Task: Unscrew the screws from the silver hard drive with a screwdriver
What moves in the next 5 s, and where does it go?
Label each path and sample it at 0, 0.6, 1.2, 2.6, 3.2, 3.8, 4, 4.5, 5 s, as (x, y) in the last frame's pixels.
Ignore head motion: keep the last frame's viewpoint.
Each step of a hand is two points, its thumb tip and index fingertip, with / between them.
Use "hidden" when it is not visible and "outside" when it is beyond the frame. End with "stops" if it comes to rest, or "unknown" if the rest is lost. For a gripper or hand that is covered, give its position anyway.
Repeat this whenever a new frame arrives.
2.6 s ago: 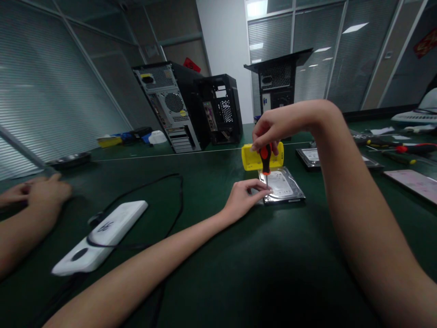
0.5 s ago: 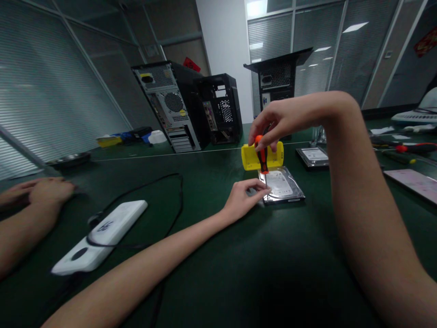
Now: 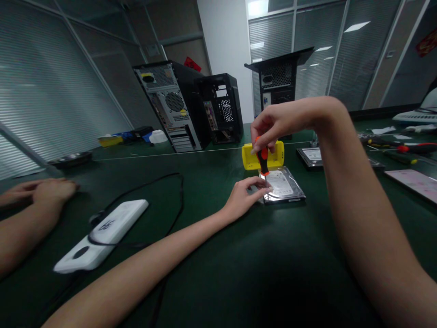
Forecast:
left hand: (272, 190)/(271, 189) (272, 190)/(271, 191) (270, 191)/(270, 191) (268, 185)/(268, 179) (267, 186)/(268, 186) (270, 188)/(268, 182) (270, 187)/(270, 183) (274, 204)/(276, 183) (273, 202)/(276, 184)
right hand: (258, 154)/(257, 152) (254, 152)/(258, 155) (261, 154)/(252, 155) (246, 146)/(258, 151) (269, 155)/(254, 150) (259, 153)/(259, 151) (257, 149)/(263, 151) (255, 145)/(255, 152) (254, 146)/(257, 150)

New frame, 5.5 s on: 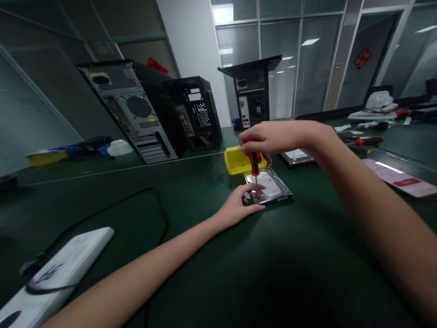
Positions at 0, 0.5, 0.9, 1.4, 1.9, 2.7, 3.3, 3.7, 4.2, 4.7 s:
orange and black screwdriver: (255, 166) (257, 166) (256, 164) (253, 162) (251, 160) (253, 163) (253, 164) (254, 163) (253, 163) (249, 135)
left hand: (265, 206)/(264, 188) (264, 206)/(264, 189) (264, 206)/(264, 190) (264, 203)/(265, 188) (260, 199)/(261, 186) (263, 205)/(252, 196) (265, 203)/(252, 207) (264, 205)/(256, 199) stops
right hand: (243, 153)/(248, 158) (241, 140)/(255, 155) (246, 148)/(251, 152) (241, 148)/(247, 151) (239, 146)/(245, 150) (236, 150)/(246, 155) (246, 155)/(242, 155) (243, 155)/(245, 154) (241, 157)/(247, 156) (246, 122)/(250, 123)

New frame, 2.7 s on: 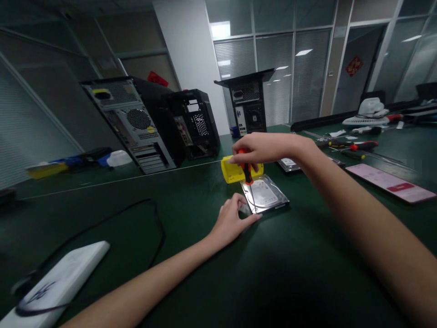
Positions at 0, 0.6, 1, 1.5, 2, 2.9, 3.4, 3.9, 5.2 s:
orange and black screwdriver: (248, 175) (248, 176) (249, 175) (248, 175) (244, 147) (250, 149) (259, 143) (252, 149) hidden
left hand: (259, 216)/(249, 206) (262, 213)/(249, 218) (260, 216)/(253, 209) (260, 215)/(254, 211) (260, 217)/(256, 211) (248, 197)/(241, 190) (240, 181)/(243, 181) stops
right hand: (230, 164)/(241, 167) (240, 168)/(237, 166) (237, 168)/(240, 165) (235, 170)/(242, 168) (240, 136)/(245, 136) (248, 138)/(253, 137) (256, 132)/(259, 137) (250, 139)/(253, 143) unknown

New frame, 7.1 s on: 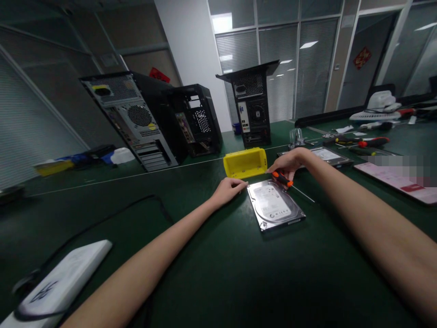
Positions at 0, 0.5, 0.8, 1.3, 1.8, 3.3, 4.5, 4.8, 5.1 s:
orange and black screwdriver: (285, 181) (259, 152) (248, 150) (245, 155) stops
right hand: (266, 174)/(276, 182) (250, 130)/(252, 139) (239, 129)/(242, 137) (235, 136)/(238, 142) (238, 137)/(239, 143) (236, 147)/(230, 140) (233, 148)/(236, 145) (234, 148)/(235, 144) (238, 138)/(229, 140)

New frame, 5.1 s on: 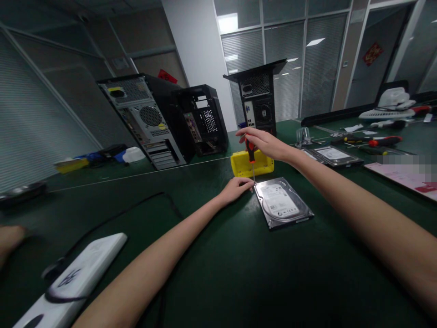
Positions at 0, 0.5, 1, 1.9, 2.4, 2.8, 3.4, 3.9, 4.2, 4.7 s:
right hand: (247, 136)/(237, 138) (242, 142)/(241, 142) (245, 136)/(239, 141) (246, 135)/(237, 139) (243, 139)/(240, 140) (247, 135)/(239, 137) (243, 142)/(241, 140) (246, 135)/(238, 137) (246, 140)/(244, 142) (247, 136)/(246, 143)

